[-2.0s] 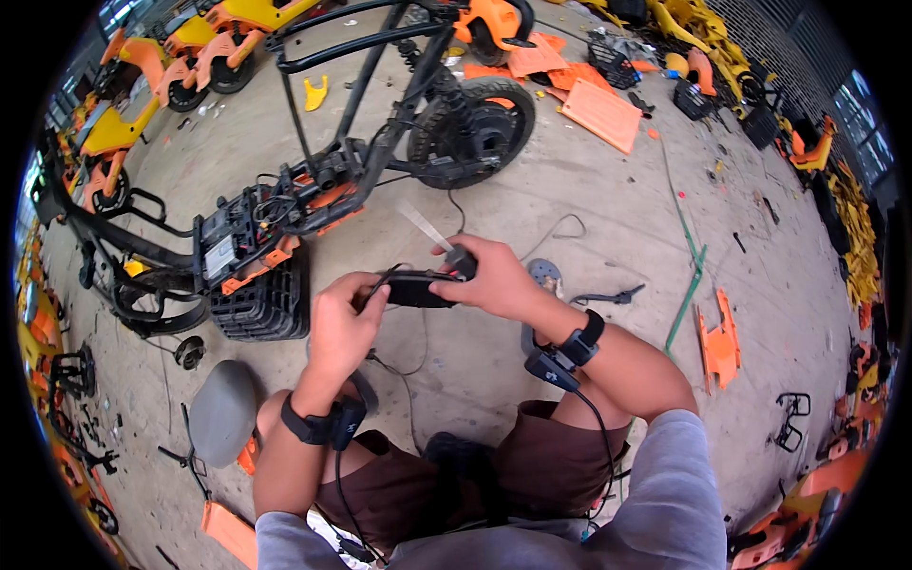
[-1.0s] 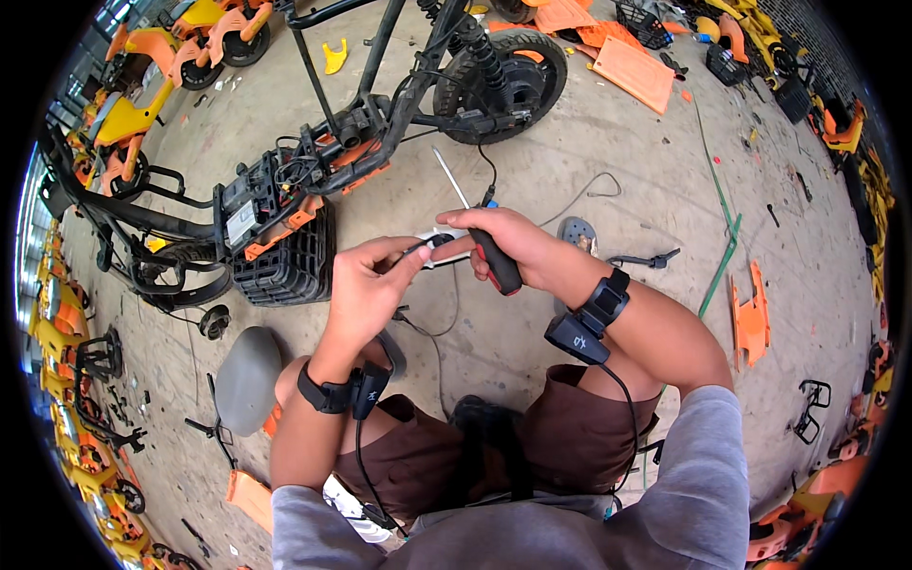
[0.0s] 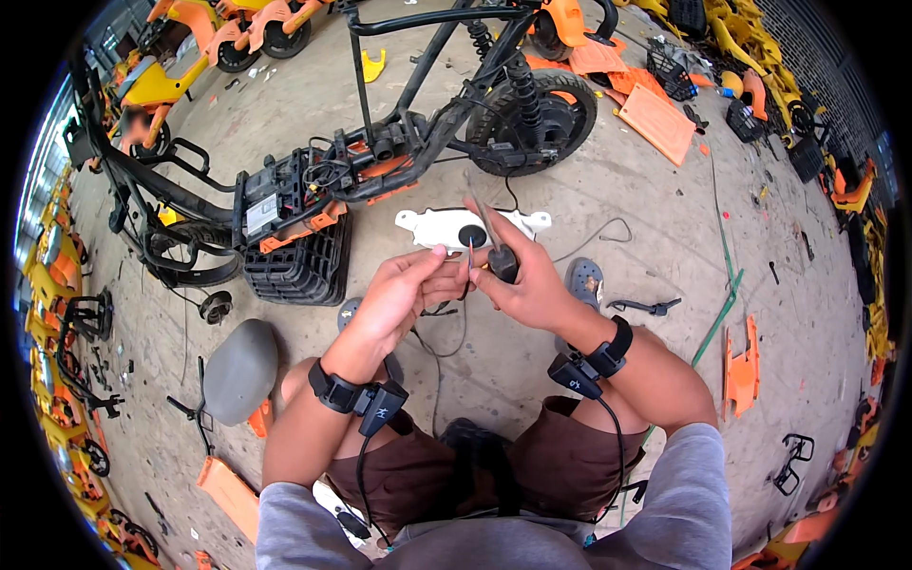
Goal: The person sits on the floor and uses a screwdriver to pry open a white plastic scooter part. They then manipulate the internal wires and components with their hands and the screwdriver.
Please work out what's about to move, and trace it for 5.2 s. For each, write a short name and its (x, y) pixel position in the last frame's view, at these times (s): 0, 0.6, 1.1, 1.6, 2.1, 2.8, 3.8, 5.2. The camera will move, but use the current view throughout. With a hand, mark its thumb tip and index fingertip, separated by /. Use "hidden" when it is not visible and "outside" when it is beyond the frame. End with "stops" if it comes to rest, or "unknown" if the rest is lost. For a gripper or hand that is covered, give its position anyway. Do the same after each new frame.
white plastic scooter part with black face and wires: (467, 228) (458, 237) (462, 221) (466, 218) (463, 222) (453, 241) (456, 249) (464, 243)
screwdriver with black and red handle: (496, 249) (484, 266) (519, 232) (531, 227) (528, 229) (515, 234) stops
left hand: (438, 243)/(464, 258) (409, 222)/(448, 245) (408, 224)/(433, 231) (414, 224)/(443, 236) (425, 236)/(450, 244) (430, 239)/(448, 237) (424, 235)/(445, 226) (444, 273)/(442, 209)
right hand: (480, 276)/(470, 204) (482, 283)/(472, 196) (490, 249)/(515, 175) (496, 233)/(532, 175) (493, 239)/(514, 180) (487, 253)/(499, 184) (488, 244)/(497, 197) (489, 251)/(489, 199)

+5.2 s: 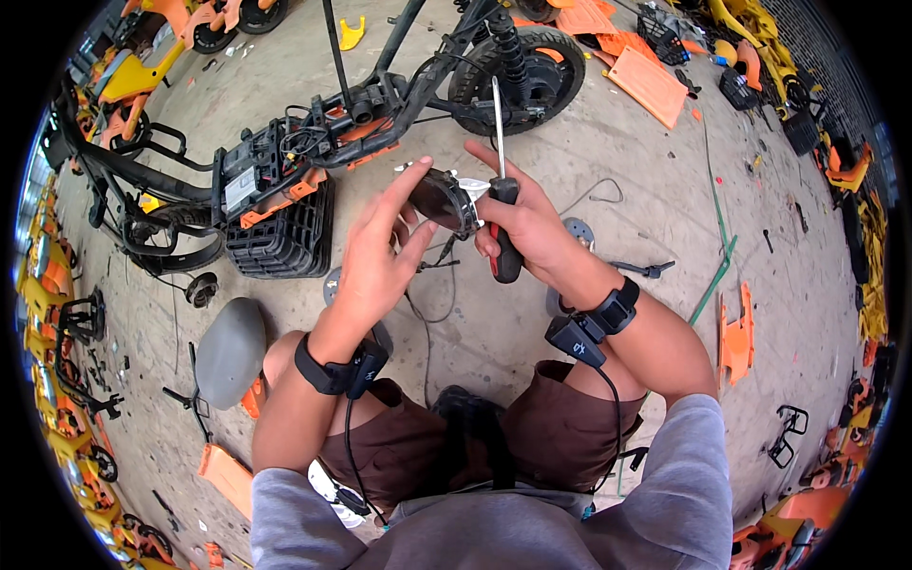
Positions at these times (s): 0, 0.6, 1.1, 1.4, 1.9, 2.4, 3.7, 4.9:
white plastic scooter part with black face and wires: (445, 199) (435, 196) (434, 189) (436, 186) (434, 189) (437, 198) (452, 192) (460, 179)
screwdriver with black and red handle: (503, 187) (492, 192) (503, 184) (505, 183) (503, 186) (505, 186) (528, 174) (513, 187)
left hand: (425, 233)/(419, 164) (447, 233)/(437, 174) (430, 242)/(395, 148) (428, 241)/(418, 171) (431, 240)/(415, 184) (400, 187)/(419, 194) (408, 177)/(403, 221) (478, 243)/(469, 201)
right hand: (471, 207)/(470, 154) (459, 213)/(463, 150) (466, 203)/(473, 152) (468, 201)/(475, 152) (468, 204)/(473, 151) (469, 204)/(476, 149) (489, 187)/(498, 140) (506, 180)/(470, 157)

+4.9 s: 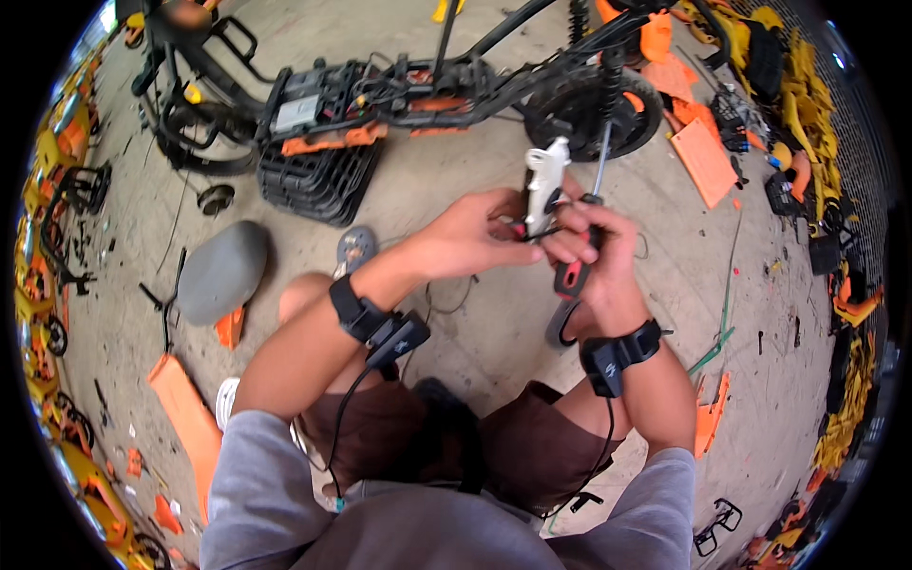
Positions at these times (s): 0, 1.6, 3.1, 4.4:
white plastic scooter part with black face and wires: (543, 187) (563, 184) (529, 185) (549, 199)
screwdriver with black and red handle: (589, 214) (591, 235) (590, 220) (582, 218)
left hand: (541, 252)/(539, 210) (541, 216)/(533, 184) (538, 233)/(537, 231) (535, 214)/(531, 217)
right hand: (586, 205)/(559, 171) (579, 199)/(571, 185) (587, 196)/(564, 171) (557, 204)/(552, 208)

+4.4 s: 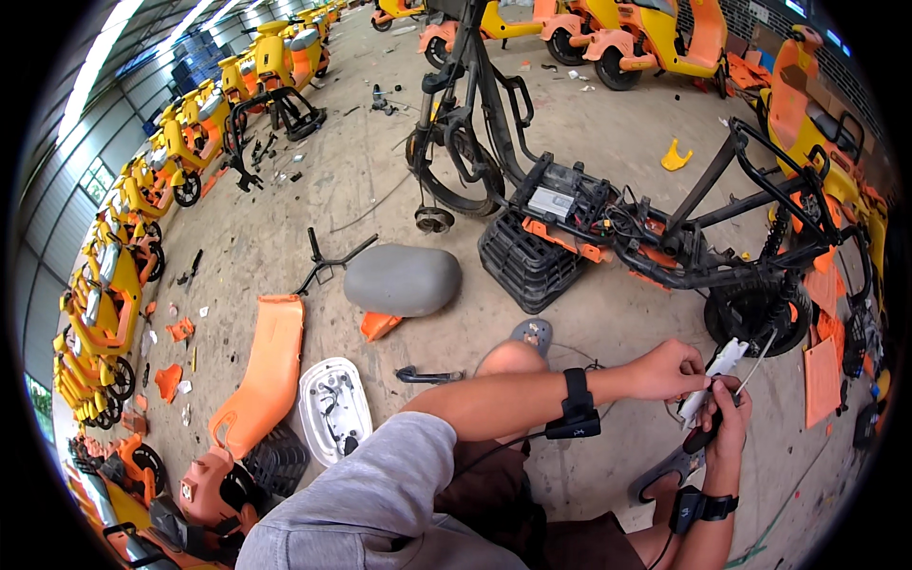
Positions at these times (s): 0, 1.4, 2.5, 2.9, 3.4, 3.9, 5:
white plastic scooter part with black face and wires: (717, 375) (723, 358) (720, 356) stops
screwdriver with black and red handle: (730, 398) (721, 400) (710, 403) stops
left hand: (705, 382)/(698, 383) (695, 385)/(702, 377) (691, 375)/(684, 389) (690, 372)/(679, 389) stops
right hand: (720, 381)/(714, 382) (702, 390)/(706, 373) (698, 391)/(703, 372) stops

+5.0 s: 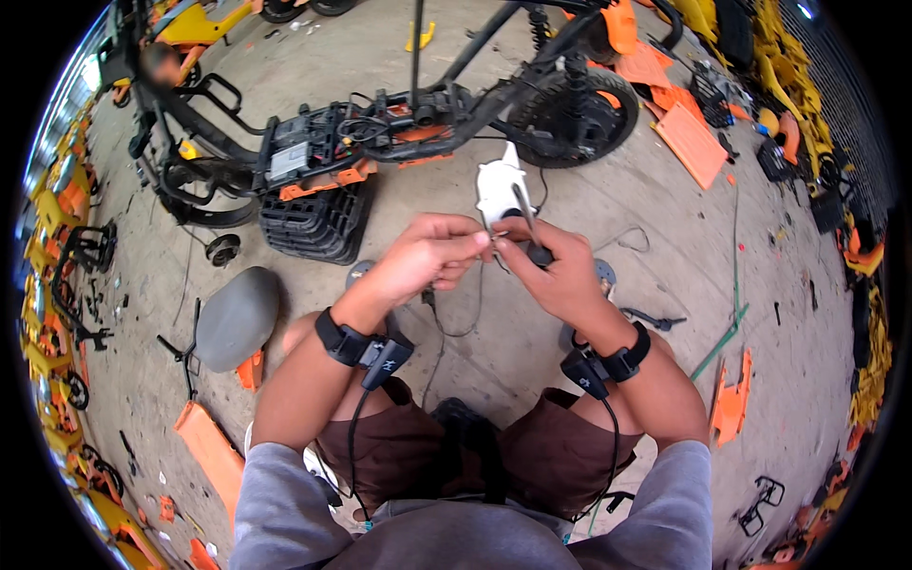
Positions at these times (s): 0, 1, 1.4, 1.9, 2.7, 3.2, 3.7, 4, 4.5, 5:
screwdriver with black and red handle: (534, 244) (553, 242) stops
left hand: (484, 232)/(485, 258) (504, 231)/(498, 261) stops

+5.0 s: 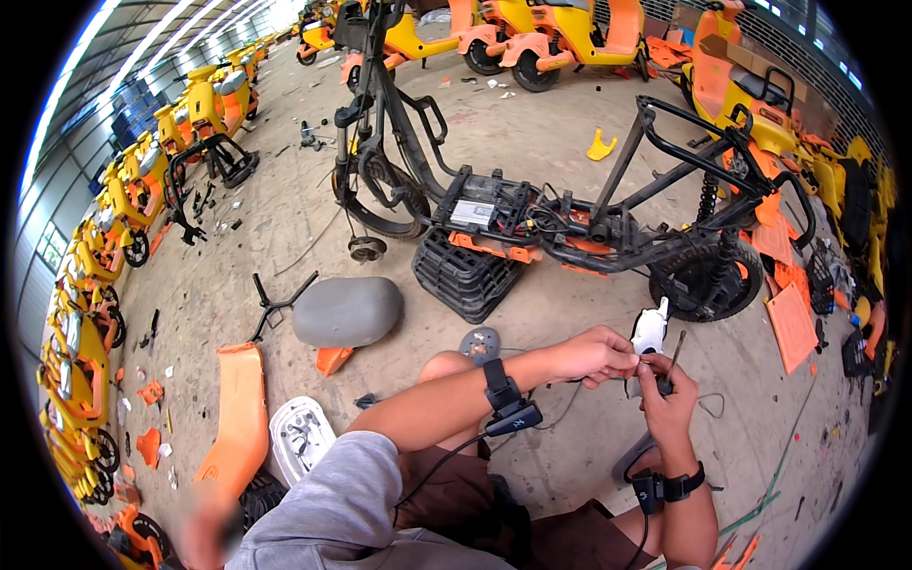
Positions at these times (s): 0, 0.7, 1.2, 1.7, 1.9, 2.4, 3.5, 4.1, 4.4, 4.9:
white plastic scooter part with black face and wires: (648, 338) (635, 363) stops

